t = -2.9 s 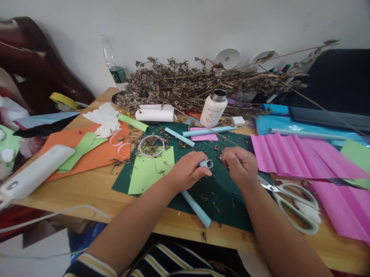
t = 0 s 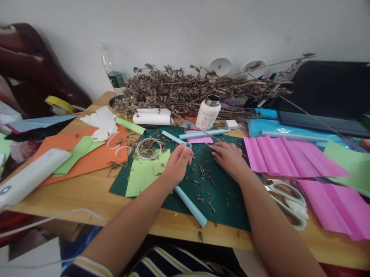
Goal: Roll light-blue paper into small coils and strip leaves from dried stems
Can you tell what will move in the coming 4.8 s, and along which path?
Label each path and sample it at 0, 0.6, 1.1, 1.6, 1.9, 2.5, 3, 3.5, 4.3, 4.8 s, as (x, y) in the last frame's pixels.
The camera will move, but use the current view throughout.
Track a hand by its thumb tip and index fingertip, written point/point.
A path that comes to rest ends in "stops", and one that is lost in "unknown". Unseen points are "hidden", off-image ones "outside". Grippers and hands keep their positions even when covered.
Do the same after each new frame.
light-blue rolled paper tube: (188, 146) (187, 151) (191, 155) (192, 157) (192, 157) (187, 152) (194, 161) (194, 163) (194, 163) (192, 160)
small dried leaf sprig: (213, 153) (217, 152) (202, 153) (202, 156) (202, 153) (207, 150) (208, 154) hidden hidden hidden
left hand: (188, 146)/(191, 157) (201, 157)/(193, 154) (198, 157)/(196, 158) (200, 160)/(196, 162) (199, 161)/(195, 164) (194, 154)/(191, 158) (204, 163)/(192, 169) (199, 166)/(196, 169) (197, 166)/(192, 168) (197, 164)/(195, 165)
right hand: (214, 153)/(210, 147) (208, 152)/(207, 151) (205, 154)/(205, 153) (205, 153)/(204, 154) (205, 153)/(205, 153) (208, 149)/(209, 149) (210, 154)/(213, 151) (203, 167)/(198, 165) (200, 171)/(194, 166) (202, 168)/(194, 163)

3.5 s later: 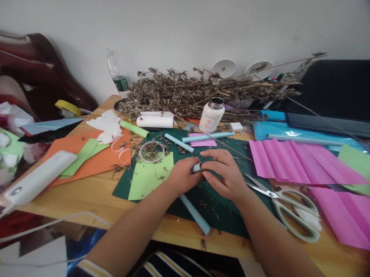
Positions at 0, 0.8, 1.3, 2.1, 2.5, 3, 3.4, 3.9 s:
left hand: (202, 171)/(199, 174) (200, 171)/(195, 172) (200, 168)/(198, 170) (201, 170)/(197, 172) (202, 172)/(200, 173) (206, 175)/(202, 177) (201, 173)/(197, 172) (209, 167)/(199, 174)
right hand: (206, 172)/(201, 170) (203, 176)/(197, 171) (205, 173)/(197, 168) (206, 168)/(200, 168) (207, 168)/(205, 167) (207, 172)/(204, 174) (203, 175)/(198, 173) (252, 149)/(244, 149)

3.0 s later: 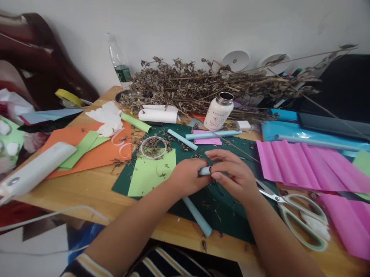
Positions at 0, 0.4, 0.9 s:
light-blue rolled paper tube: (205, 171) (201, 167) (201, 164)
left hand: (210, 175)/(205, 177) (204, 172)/(200, 170) (215, 167)/(203, 173)
right hand: (213, 173)/(209, 174) (208, 176)/(201, 172) (264, 151)/(255, 149)

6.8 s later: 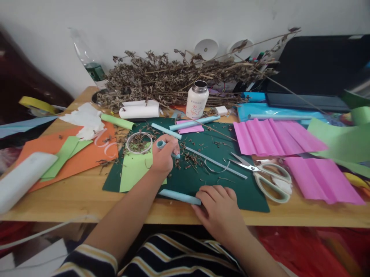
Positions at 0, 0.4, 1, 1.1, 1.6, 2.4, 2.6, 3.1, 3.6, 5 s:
light-blue rolled paper tube: (162, 146) (179, 161) (184, 157) (175, 146) (178, 157) (203, 199) (204, 200) (202, 192) (202, 189) (153, 157)
light-blue rolled paper tube: (180, 197) (204, 175) (219, 161) (223, 155) (203, 162) (216, 192) (218, 196) (215, 188) (215, 185) (159, 153)
left hand: (176, 141)/(173, 151) (197, 166)/(198, 166) (200, 160)/(200, 148) (192, 149)/(191, 141) (203, 163)/(201, 157) (213, 190)/(220, 188) (215, 192)/(223, 191) (213, 189)/(219, 185) (212, 188)/(216, 184) (151, 158)/(151, 156)
right hand: (196, 203)/(196, 199) (215, 180)/(213, 173) (236, 169)/(240, 161) (240, 168)/(246, 160) (215, 175)/(217, 170) (209, 178)/(202, 171) (210, 177)/(206, 179) (205, 180)/(200, 171) (205, 182)/(203, 178) (206, 148)/(207, 143)

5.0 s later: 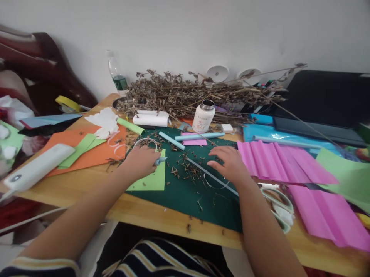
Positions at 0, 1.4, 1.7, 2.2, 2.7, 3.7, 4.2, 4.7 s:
light-blue rolled paper tube: (157, 162) (153, 167) (139, 163) stops
light-blue rolled paper tube: (162, 159) (166, 169) stops
translucent glue stick: (212, 175) (203, 167) (225, 153) (216, 154) (222, 163) stops
left hand: (155, 163)/(155, 161) (161, 169)/(159, 160) (184, 175)/(187, 167) (190, 167)/(188, 167) (193, 165)/(192, 165) (179, 151)/(179, 153) (172, 156)/(172, 160) (181, 164)/(179, 165)
right hand: (207, 162)/(209, 157) (205, 167)/(207, 170) (226, 149)/(223, 149) (221, 157)/(217, 154) (198, 167)/(195, 167) (188, 177)/(186, 179) (195, 178)/(196, 171) (215, 201)/(216, 187)

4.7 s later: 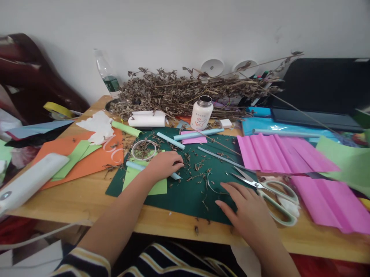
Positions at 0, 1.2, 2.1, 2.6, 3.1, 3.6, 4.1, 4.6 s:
light-blue rolled paper tube: (136, 166) (136, 166) (136, 166) (136, 166) (136, 166) (136, 166) (149, 165) (167, 185)
left hand: (182, 164)/(180, 166) (179, 204)/(176, 208) (169, 181)/(172, 185) (166, 173)/(165, 178) (173, 183)/(169, 189) (171, 177)/(176, 184) (157, 177)/(163, 166) (166, 187)/(173, 180)
right hand: (220, 200)/(220, 185) (192, 209)/(191, 199) (175, 180)/(168, 179) (185, 169)/(180, 166) (172, 189)/(169, 182) (174, 181)/(168, 176) (191, 163)/(186, 166) (181, 182)/(176, 184)

